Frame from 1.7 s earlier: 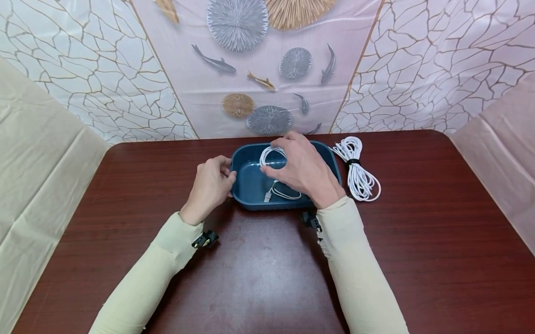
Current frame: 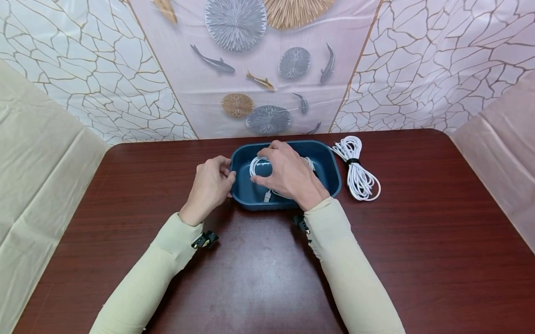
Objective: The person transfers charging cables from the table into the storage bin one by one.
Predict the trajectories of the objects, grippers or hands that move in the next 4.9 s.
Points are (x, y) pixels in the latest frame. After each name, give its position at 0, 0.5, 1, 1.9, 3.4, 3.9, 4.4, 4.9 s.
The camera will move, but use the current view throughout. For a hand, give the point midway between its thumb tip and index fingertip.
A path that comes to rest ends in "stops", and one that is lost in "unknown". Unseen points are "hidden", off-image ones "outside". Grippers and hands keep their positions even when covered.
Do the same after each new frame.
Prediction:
small white coiled cable with yellow tie: (264, 169) (262, 172) (260, 175) (258, 180) (257, 185) stops
right hand: (260, 167) (258, 170) (257, 173) (255, 178) (255, 183) stops

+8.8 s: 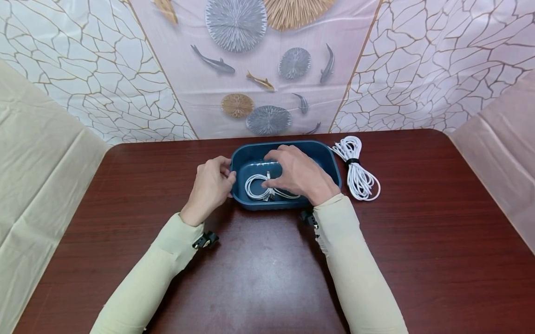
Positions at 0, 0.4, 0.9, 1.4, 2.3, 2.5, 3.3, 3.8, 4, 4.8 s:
right hand: (270, 172) (272, 170) (277, 168) (284, 164) (295, 159) (299, 158) (306, 156) (311, 155) (313, 155) (323, 152)

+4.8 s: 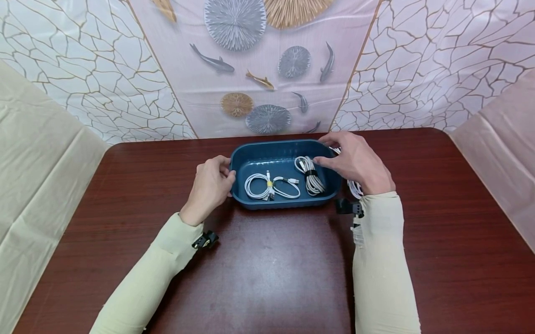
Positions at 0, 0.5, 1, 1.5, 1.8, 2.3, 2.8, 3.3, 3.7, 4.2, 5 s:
right hand: (322, 151) (329, 149) (335, 148) (339, 148) (342, 148) (346, 149) (348, 150) (351, 151) (354, 151) (356, 154) (354, 166)

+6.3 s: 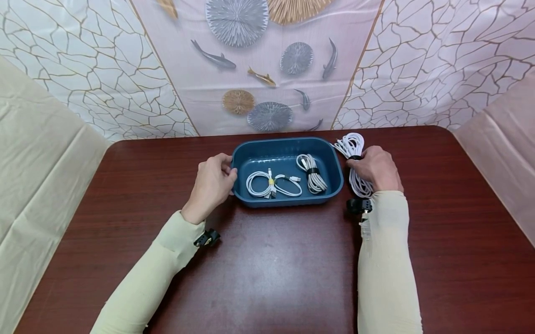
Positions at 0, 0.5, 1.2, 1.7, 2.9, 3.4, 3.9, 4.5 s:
large white cable bundle with black strap: (358, 164) (357, 163) (356, 164) (357, 163) (359, 158) (361, 155) (364, 152) (367, 150)
right hand: (357, 166) (358, 166) (358, 165) (360, 163) (360, 154) (362, 151) (364, 148) (369, 145)

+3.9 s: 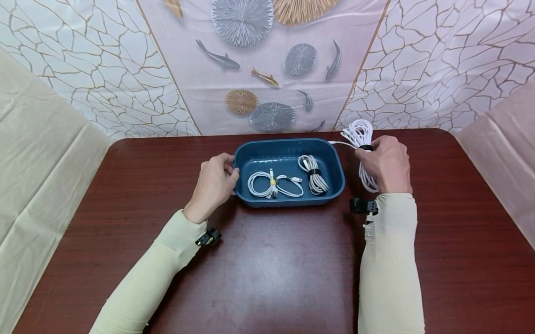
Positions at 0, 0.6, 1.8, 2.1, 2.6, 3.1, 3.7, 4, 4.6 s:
large white cable bundle with black strap: (366, 154) (369, 152) (371, 148) (370, 146) (367, 145) (363, 144) (358, 144) (354, 144) (344, 145)
right hand: (366, 149) (371, 146) (372, 142) (372, 142) (369, 138) (364, 138) (360, 137) (357, 137) (345, 139)

